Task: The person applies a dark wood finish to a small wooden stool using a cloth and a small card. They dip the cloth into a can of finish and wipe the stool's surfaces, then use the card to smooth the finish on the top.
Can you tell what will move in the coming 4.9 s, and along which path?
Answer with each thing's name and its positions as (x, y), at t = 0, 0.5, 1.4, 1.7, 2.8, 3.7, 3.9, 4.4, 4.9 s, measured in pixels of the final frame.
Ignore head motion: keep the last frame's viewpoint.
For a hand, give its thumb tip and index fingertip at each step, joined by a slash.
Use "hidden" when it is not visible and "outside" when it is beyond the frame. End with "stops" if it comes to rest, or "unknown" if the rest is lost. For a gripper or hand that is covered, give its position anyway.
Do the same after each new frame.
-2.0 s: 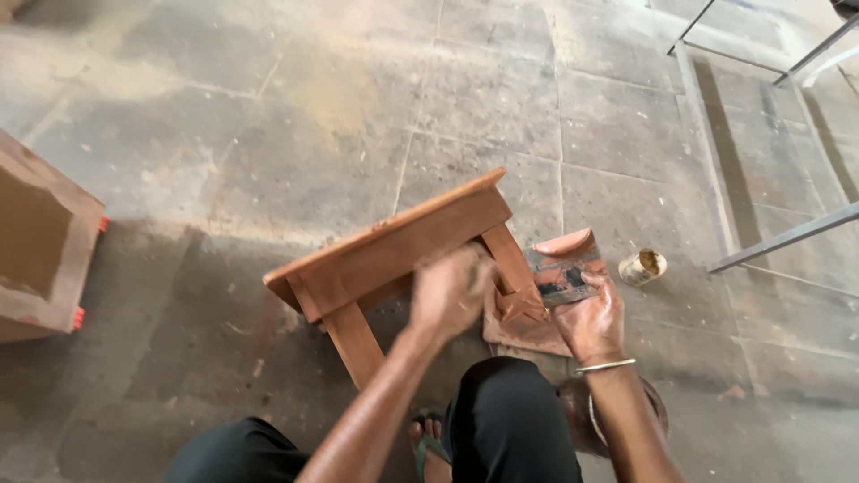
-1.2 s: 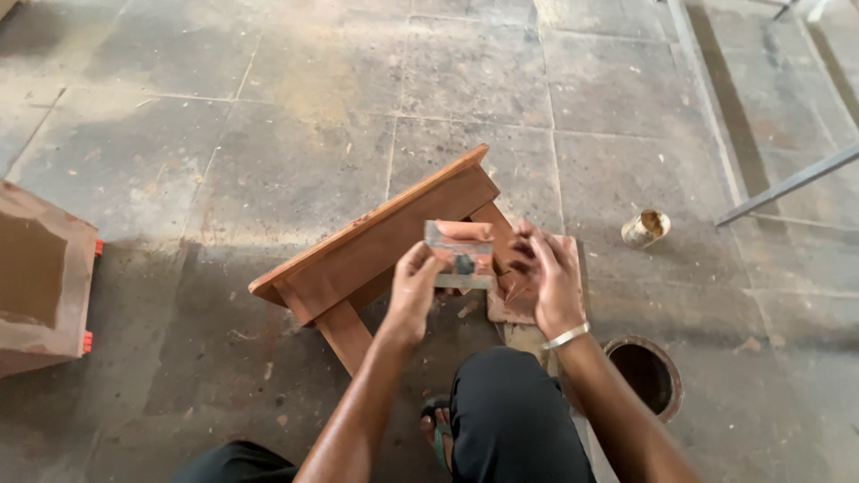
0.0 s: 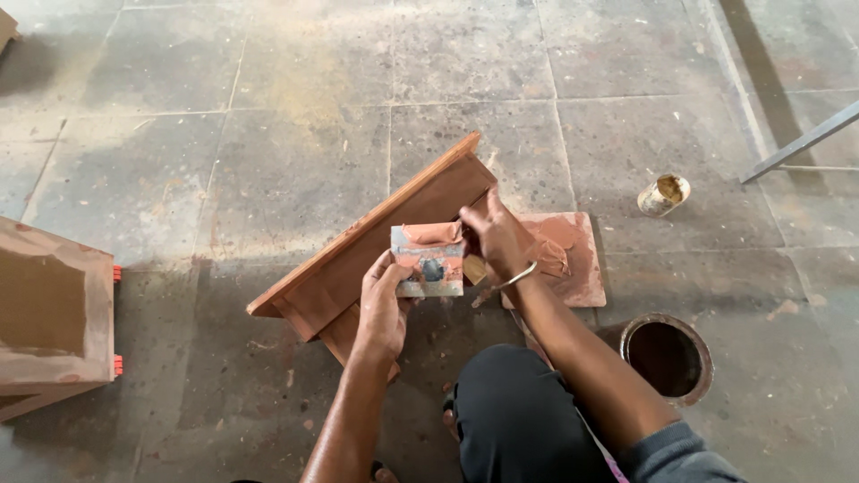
metal scraper card with reddish putty: (428, 259) (430, 260) (447, 288) (460, 297) (405, 268) (367, 264) (370, 263) (364, 280) (417, 330)
left hand: (407, 265)/(414, 252) (409, 264)/(416, 253) (423, 286)/(442, 265) (438, 286)/(457, 269) (380, 269)/(394, 247) (341, 266)/(351, 247) (344, 265)/(355, 241) (339, 279)/(353, 263) (394, 314)/(415, 296)
right hand: (465, 214)/(492, 190) (502, 211)/(488, 181) (543, 205)/(506, 178) (515, 266)/(473, 243) (463, 175)/(474, 144) (445, 201)/(449, 186) (476, 187)/(473, 164) (425, 230)/(405, 208) (479, 324)/(428, 302)

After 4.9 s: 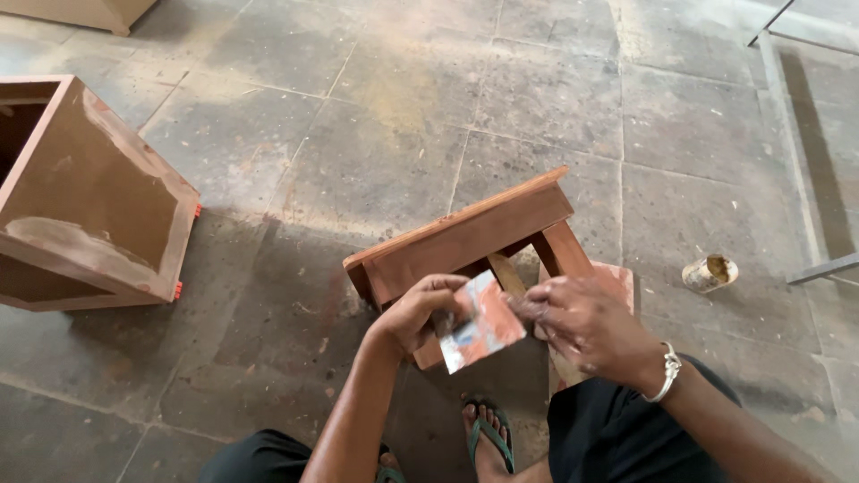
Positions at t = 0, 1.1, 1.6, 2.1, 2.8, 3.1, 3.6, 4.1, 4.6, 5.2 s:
metal scraper card with reddish putty: (476, 322) (416, 247) (381, 256) (444, 344) (395, 281) (346, 275) (332, 276) (298, 292) (452, 393) (474, 390)
left hand: (460, 303)/(481, 293) (393, 245)/(399, 244) (360, 255)/(369, 257) (424, 327)/(445, 308) (373, 284)/(382, 272) (322, 283)/(334, 267) (306, 282)/(316, 270) (277, 306)/(282, 300) (429, 372)/(453, 353) (448, 371)/(476, 350)
right hand: (540, 329)/(504, 296) (491, 230)/(486, 213) (455, 248)/(460, 235) (503, 329)/(459, 295) (488, 270)/(468, 251) (467, 235)/(470, 223) (472, 238)/(474, 222) (345, 300)/(350, 280) (515, 370)/(468, 339) (529, 390)/(483, 347)

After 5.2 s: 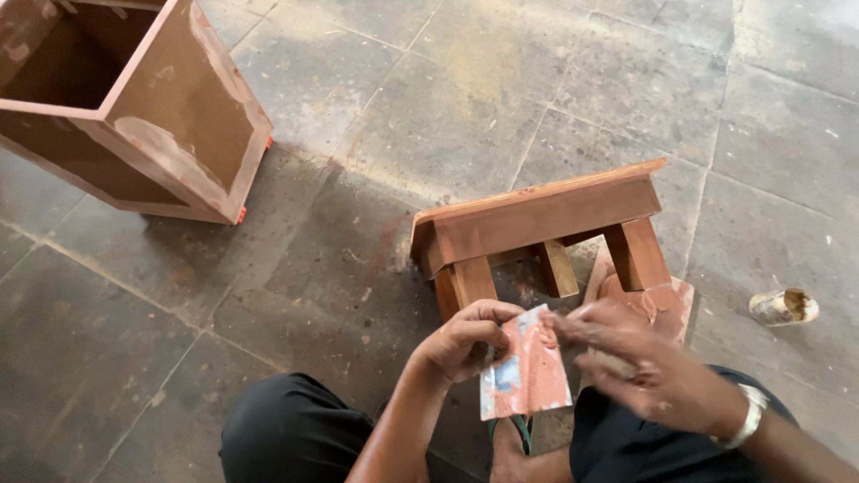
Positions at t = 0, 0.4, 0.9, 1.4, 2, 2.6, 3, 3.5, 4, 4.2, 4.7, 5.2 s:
metal scraper card with reddish putty: (525, 365) (503, 348) (393, 256) (418, 269) (538, 348) (542, 320) (517, 287) (512, 289) (516, 289) (514, 284) (510, 283) (521, 290)
left hand: (501, 341)/(533, 326) (480, 321)/(506, 304) (376, 261)/(392, 228) (398, 269)/(414, 239) (510, 325)/(534, 314) (519, 306)/(535, 303) (493, 282)/(506, 271) (491, 282)/(506, 271) (494, 281)/(506, 274) (493, 277)/(507, 268) (489, 276)/(501, 269) (497, 277)/(517, 264)
right hand: (587, 376)/(551, 323) (555, 326)/(522, 292) (462, 249)/(443, 234) (627, 209)/(597, 204) (607, 348)/(582, 327) (593, 371)/(580, 349) (642, 197)/(664, 158) (637, 194)/(659, 158) (626, 195)/(639, 153) (613, 190)/(631, 152) (634, 185)/(662, 148) (568, 257)/(559, 206)

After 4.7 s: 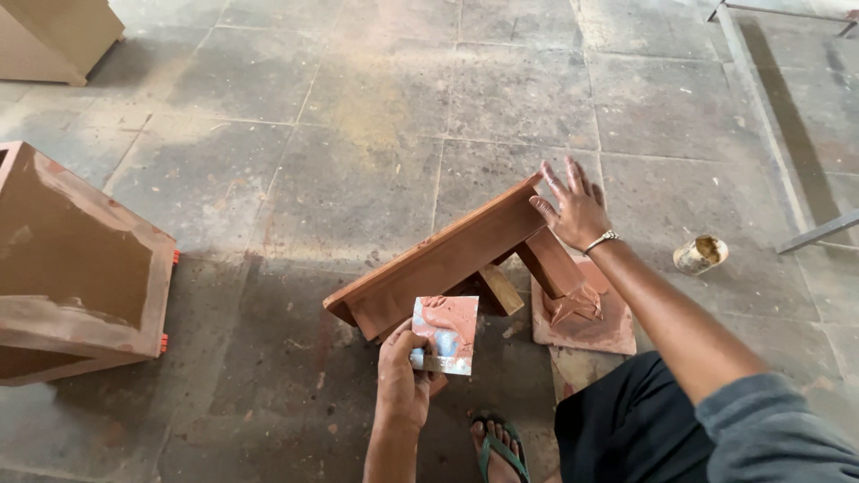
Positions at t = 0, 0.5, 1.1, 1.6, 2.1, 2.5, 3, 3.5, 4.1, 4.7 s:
metal scraper card with reddish putty: (443, 334) (454, 340) (471, 365) (446, 334) (440, 330) (412, 323) (380, 322) (346, 324) (333, 331) (419, 393)
left hand: (420, 335)/(430, 324) (426, 335)/(442, 314) (446, 347)/(459, 337) (422, 333)/(435, 317) (412, 330)/(424, 315) (386, 327)/(398, 317) (358, 334)/(366, 326) (323, 337)/(332, 319) (308, 346)/(318, 325) (388, 380)/(409, 347)
right hand: (528, 199)/(542, 159) (485, 293)/(459, 250) (522, 348)/(461, 352) (488, 217)/(512, 173) (507, 206)/(516, 171) (449, 249)/(457, 205) (466, 236)/(477, 197) (425, 257)/(445, 208) (430, 267)/(446, 220) (452, 341)/(390, 336)

